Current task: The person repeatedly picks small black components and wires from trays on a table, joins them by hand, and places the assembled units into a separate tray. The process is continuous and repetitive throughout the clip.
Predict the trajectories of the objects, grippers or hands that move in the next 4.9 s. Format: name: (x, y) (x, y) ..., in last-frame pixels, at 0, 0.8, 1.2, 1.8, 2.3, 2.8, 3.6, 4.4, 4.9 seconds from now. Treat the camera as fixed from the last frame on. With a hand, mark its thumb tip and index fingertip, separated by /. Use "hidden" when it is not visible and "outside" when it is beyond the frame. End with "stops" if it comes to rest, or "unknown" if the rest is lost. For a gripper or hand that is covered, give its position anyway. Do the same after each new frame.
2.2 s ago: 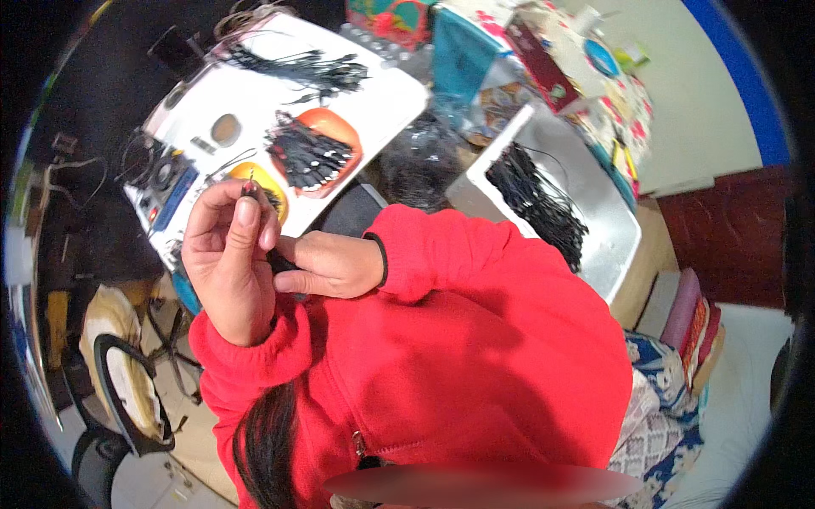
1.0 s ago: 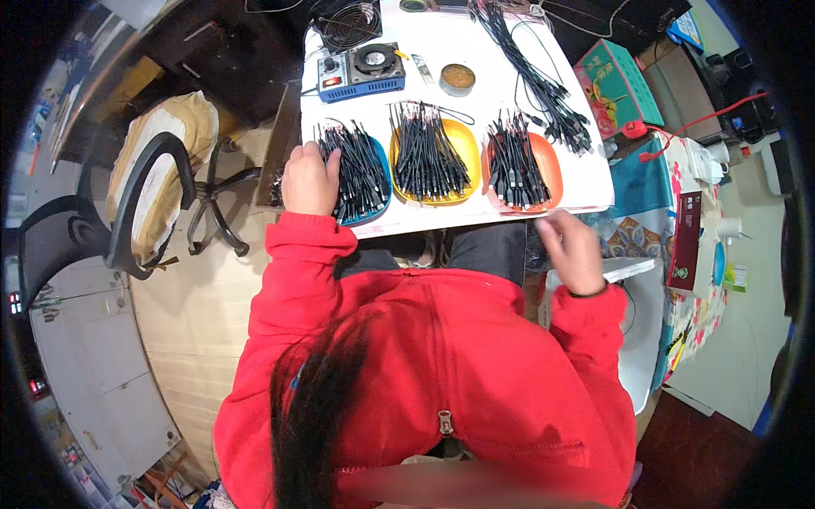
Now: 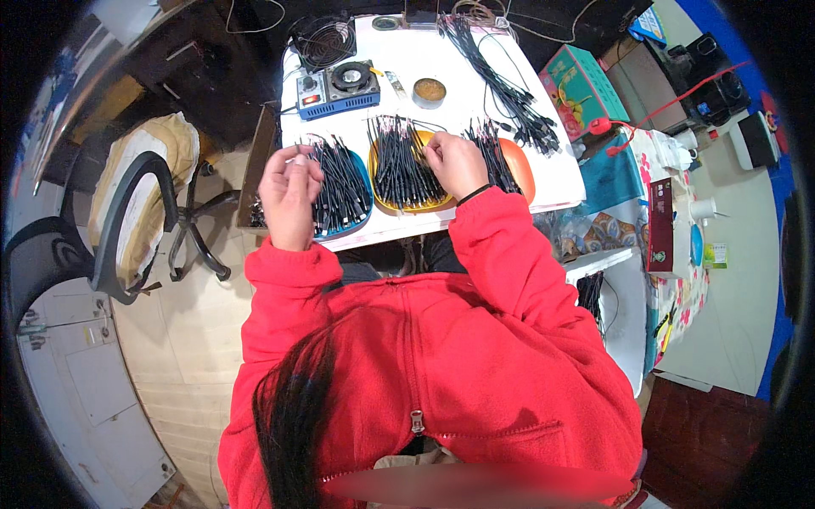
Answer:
short black cable: (309, 172) (413, 238) (426, 256) (427, 267) (433, 256) (429, 248) (419, 226) (425, 256) (437, 266)
short black cable: (424, 165) (432, 265) (435, 256) (432, 267) (436, 256) (432, 248) (422, 226) hidden hidden
short black cable: hidden hidden hidden hidden hidden hidden (494, 168) (430, 246) (441, 266)
left hand: (303, 156)/(311, 149) (407, 222)/(421, 209) (420, 241)/(431, 237) (421, 251)/(435, 263) (428, 259)/(440, 247) (420, 243)/(431, 241) (417, 219)/(426, 214) (426, 220)/(435, 209) (437, 246)/(439, 232)
right hand: (428, 148)/(435, 149) (422, 244)/(429, 239) (449, 237)/(449, 230) (445, 245)/(440, 236) (455, 236)/(445, 239) (443, 230)/(435, 236) (498, 150)/(506, 153) (431, 257)/(432, 249) (455, 252)/(465, 245)

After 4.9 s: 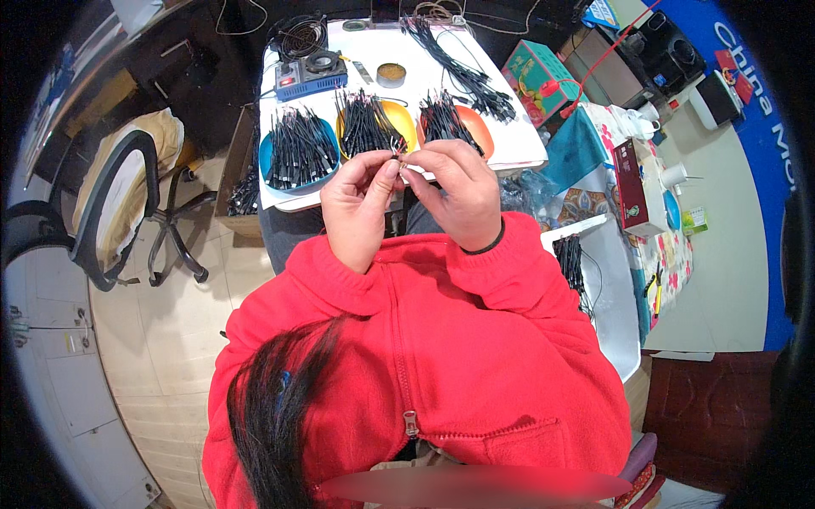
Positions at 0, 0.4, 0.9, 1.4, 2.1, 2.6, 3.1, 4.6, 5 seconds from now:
short black cable: (396, 185) (396, 182) (400, 183) (402, 186) (406, 193) (402, 185) (393, 176) (390, 225) (391, 178)
long black USB cable: hidden hidden hidden hidden hidden hidden (450, 61) (429, 174) (401, 182)
left hand: (394, 167)/(396, 156) (394, 169)/(398, 162) (397, 171)/(402, 164) (395, 178)/(392, 162) (402, 183)/(412, 183) (398, 183)/(405, 179) (389, 170)/(398, 171) (382, 192)/(395, 202) (394, 143)/(403, 128)
right hand: (412, 170)/(418, 153) (431, 162)/(423, 164) (414, 178)/(418, 167) (418, 175)/(417, 171) (421, 173)/(421, 160) (430, 142)/(422, 144) (459, 88)/(463, 87) (451, 162)/(445, 146) (421, 162)/(428, 155)

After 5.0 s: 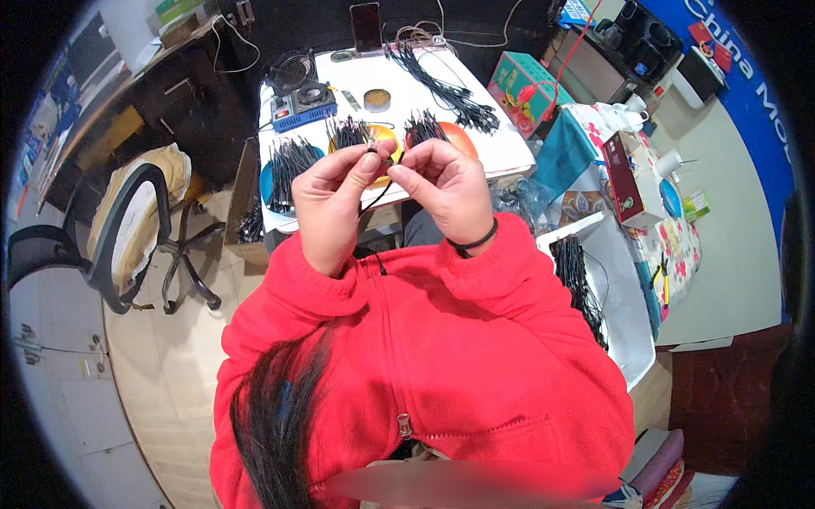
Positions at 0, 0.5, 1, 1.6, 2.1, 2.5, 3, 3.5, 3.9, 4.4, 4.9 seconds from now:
short black cable: (371, 191) (384, 198) (391, 206) (398, 210) (404, 214) (402, 216) (402, 220) (400, 223) (403, 229) (406, 234) (406, 237)
long black USB cable: (379, 193) (376, 253) (375, 256) (375, 254) (373, 257) (368, 261) (375, 260) (375, 262) (376, 263) hidden hidden
left hand: (369, 158)/(377, 145) (384, 177)/(390, 169) (392, 190)/(401, 182) (396, 209)/(407, 203) (399, 215)/(413, 214) (398, 217)/(411, 217) (401, 219)/(412, 223) (400, 221)/(406, 227) (400, 231)/(406, 235) (400, 237)/(407, 240) (406, 241)/(409, 237)
right hand: (395, 173)/(401, 167) (392, 193)/(399, 189) (409, 189)/(412, 182) (421, 188)/(409, 184) (412, 193)/(401, 190) (403, 200)/(400, 188) (401, 206)/(399, 181) (408, 203)/(417, 215) (412, 209)/(419, 220) (426, 240)/(419, 215) (425, 238)/(430, 228)

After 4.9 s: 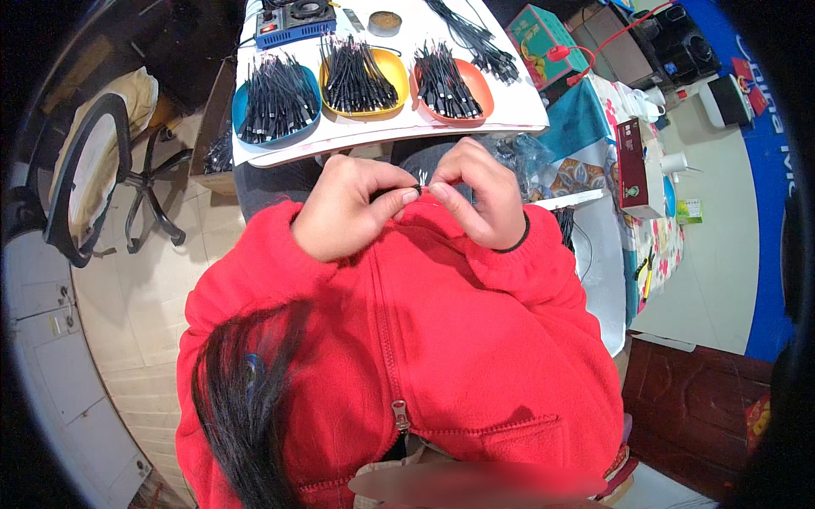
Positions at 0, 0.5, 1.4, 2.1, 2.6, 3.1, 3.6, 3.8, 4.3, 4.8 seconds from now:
short black cable: (410, 190) (401, 183) (411, 188) (389, 192) (402, 204) (392, 192) (393, 198) (399, 202) (401, 192) (379, 149)
long black USB cable: hidden hidden hidden (366, 229) (369, 246) (362, 221) (373, 202) (362, 247) (365, 222) (355, 157)
left hand: (409, 195)/(414, 189) (401, 191)/(408, 182) (402, 194)/(408, 183) (386, 193)/(397, 182) (395, 201)/(409, 195) (395, 193)/(401, 186) (401, 200)/(409, 192) (395, 201)/(406, 192) (395, 198)/(407, 187) (386, 155)/(395, 146)
right hand: (433, 194)/(441, 183) (431, 185)/(442, 172) (426, 195)/(438, 181) (469, 156)/(474, 144) (419, 201)/(430, 190) (426, 195)/(427, 182) (423, 200)/(419, 198) (430, 191)/(431, 167) (422, 189)/(422, 183) (406, 152)/(415, 136)

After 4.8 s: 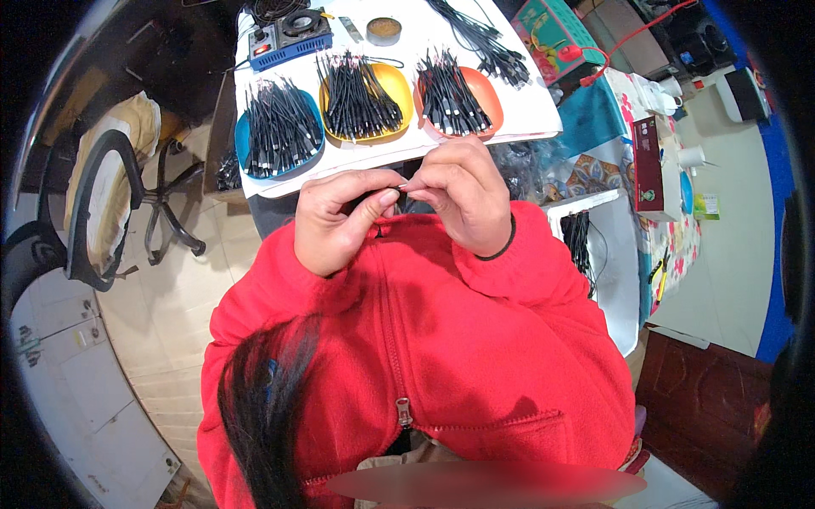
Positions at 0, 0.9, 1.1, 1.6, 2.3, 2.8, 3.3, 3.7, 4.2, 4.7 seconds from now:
short black cable: (382, 193) (364, 30) (363, 34) (363, 35) (276, 27) (280, 31) (288, 24) outside (700, 260) (581, 245)
long black USB cable: (359, 204) (318, 145) (312, 151) (311, 153) (311, 150) (308, 159) (312, 151) (371, 59) (700, 260) (581, 245)
left hand: (390, 197)/(399, 186) (362, 28)/(365, 29) (358, 30)/(362, 32) (357, 32)/(361, 31) (275, 27)/(276, 22) (280, 31)/(282, 26) (288, 19)/(291, 16) outside (502, 132)/(513, 75) (296, 163)/(300, 160)
right hand: (410, 195)/(417, 183) (414, 151)/(412, 143) (414, 155)/(413, 142) (414, 156)/(413, 141) (402, 162)/(399, 156) (403, 160)/(400, 152) (407, 163)/(403, 157) (413, 116)/(417, 70) (703, 260)/(686, 234) (583, 246)/(590, 253)

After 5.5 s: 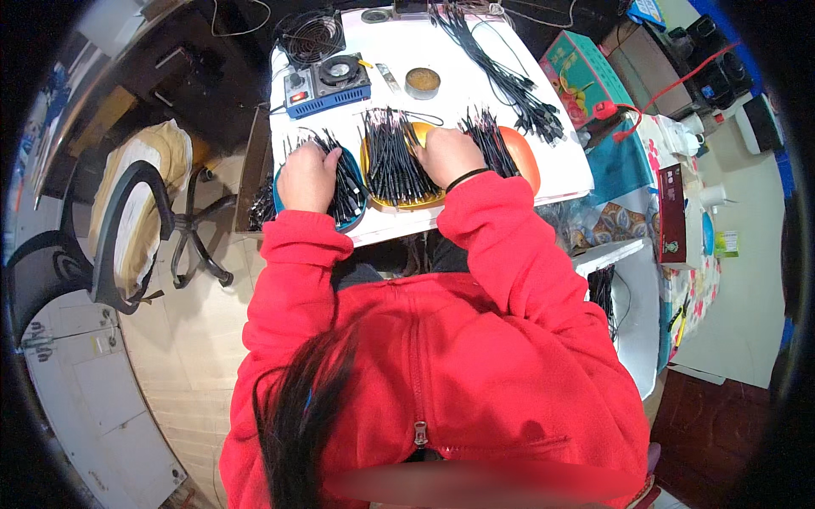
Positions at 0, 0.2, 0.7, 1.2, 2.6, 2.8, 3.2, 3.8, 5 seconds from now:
short black cable: (331, 165) (327, 163) (317, 163) (335, 190) (446, 271) (447, 274) (446, 287) (444, 297) (451, 267)
short black cable: (418, 159) (421, 158) (426, 160) (418, 220) (453, 274) (452, 276) (452, 287) (450, 297) (455, 268)
left hand: (333, 151)/(318, 162) (329, 151)/(319, 158) (320, 150)/(316, 158) (333, 158)/(344, 159) (445, 247)/(446, 248) (446, 247)/(449, 245) (445, 254)/(448, 252) (445, 266)/(450, 265) (447, 267)/(456, 254)
right hand: (421, 149)/(433, 155) (423, 148)/(432, 149) (426, 142)/(434, 143) (415, 195)/(420, 195) (460, 242)/(462, 237) (457, 244)/(462, 236) (466, 259)/(470, 247) (478, 264)/(476, 256) (466, 245)/(442, 233)

